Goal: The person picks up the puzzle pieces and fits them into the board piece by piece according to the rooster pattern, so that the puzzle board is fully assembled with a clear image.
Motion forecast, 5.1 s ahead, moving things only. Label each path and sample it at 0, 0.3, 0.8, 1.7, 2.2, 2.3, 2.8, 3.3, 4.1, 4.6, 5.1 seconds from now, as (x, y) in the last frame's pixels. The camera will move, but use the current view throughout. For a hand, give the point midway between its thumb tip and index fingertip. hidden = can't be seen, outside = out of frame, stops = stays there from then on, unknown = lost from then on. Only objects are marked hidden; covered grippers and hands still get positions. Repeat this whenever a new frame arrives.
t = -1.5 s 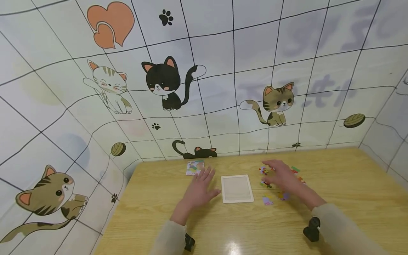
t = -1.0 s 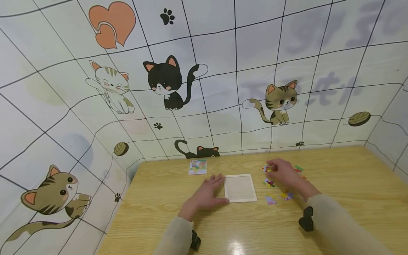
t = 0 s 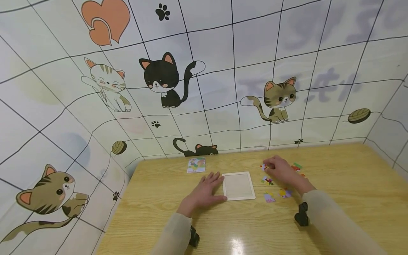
puzzle piece with rooster head: (265, 166) (265, 167) (266, 166) (242, 175) (230, 178) stops
right hand: (266, 166) (267, 167) (268, 166) (246, 172) (235, 177) (234, 177) (232, 177) (232, 178) (231, 181) (231, 181) (237, 176)

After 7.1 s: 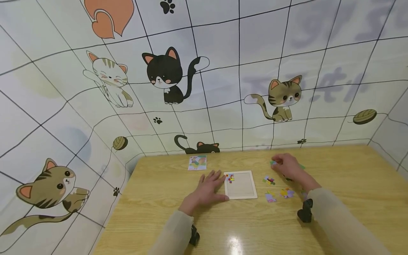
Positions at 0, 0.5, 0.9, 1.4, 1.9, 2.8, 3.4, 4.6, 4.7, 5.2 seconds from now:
blue and green puzzle piece: (273, 163) (274, 163) (276, 163) (274, 168) (255, 170) (238, 175) stops
right hand: (275, 163) (276, 164) (277, 163) (274, 161) (257, 164) (242, 172) (241, 171) (242, 175) stops

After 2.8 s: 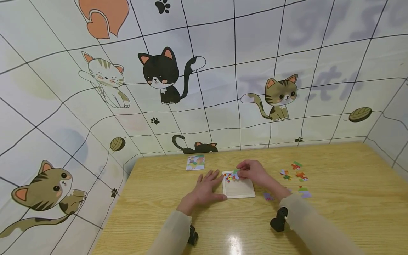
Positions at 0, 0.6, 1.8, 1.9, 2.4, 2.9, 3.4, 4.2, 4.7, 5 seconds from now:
right hand: (240, 171) (239, 171) (240, 174) (241, 175) (239, 176) (237, 177) (238, 177) (279, 161) (296, 161) (299, 163)

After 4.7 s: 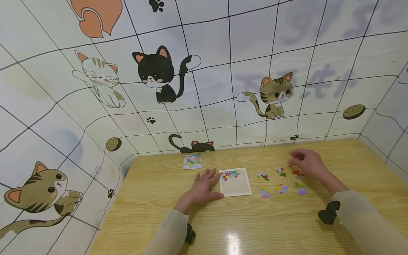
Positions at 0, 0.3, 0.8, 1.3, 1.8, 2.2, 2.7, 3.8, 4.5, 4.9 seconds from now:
green and orange puzzle piece: (292, 162) (292, 161) (293, 161) (295, 161) (295, 161) (290, 158) (271, 159) (243, 172) (240, 173) (240, 173)
right hand: (292, 159) (295, 161) (294, 162) (295, 162) (299, 158) (293, 156) (273, 156) (246, 168) (242, 170) (242, 171)

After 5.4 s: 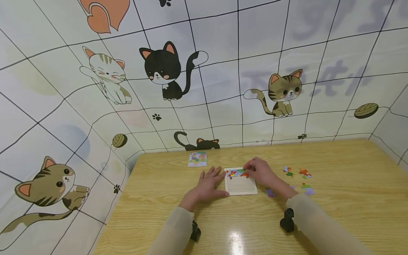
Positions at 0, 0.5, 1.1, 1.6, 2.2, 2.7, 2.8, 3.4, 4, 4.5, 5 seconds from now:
puzzle piece with rooster chest: (270, 176) (270, 176) (270, 176) (270, 176) (269, 175) (268, 175) (268, 174) (267, 175) (266, 175) (266, 175) (250, 175)
right hand: (248, 171) (247, 172) (259, 163) (273, 170) (271, 175) (269, 176) (269, 177) (268, 177) (270, 177) (270, 177) (255, 174)

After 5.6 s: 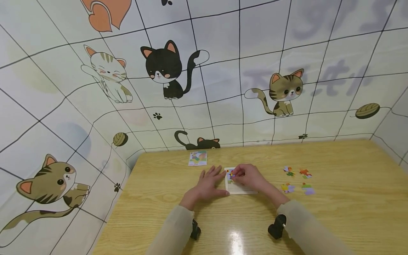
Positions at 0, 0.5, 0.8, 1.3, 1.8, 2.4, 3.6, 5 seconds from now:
right hand: (236, 178) (236, 178) (235, 179) (233, 179) (233, 180) (233, 181) (288, 165) (292, 170)

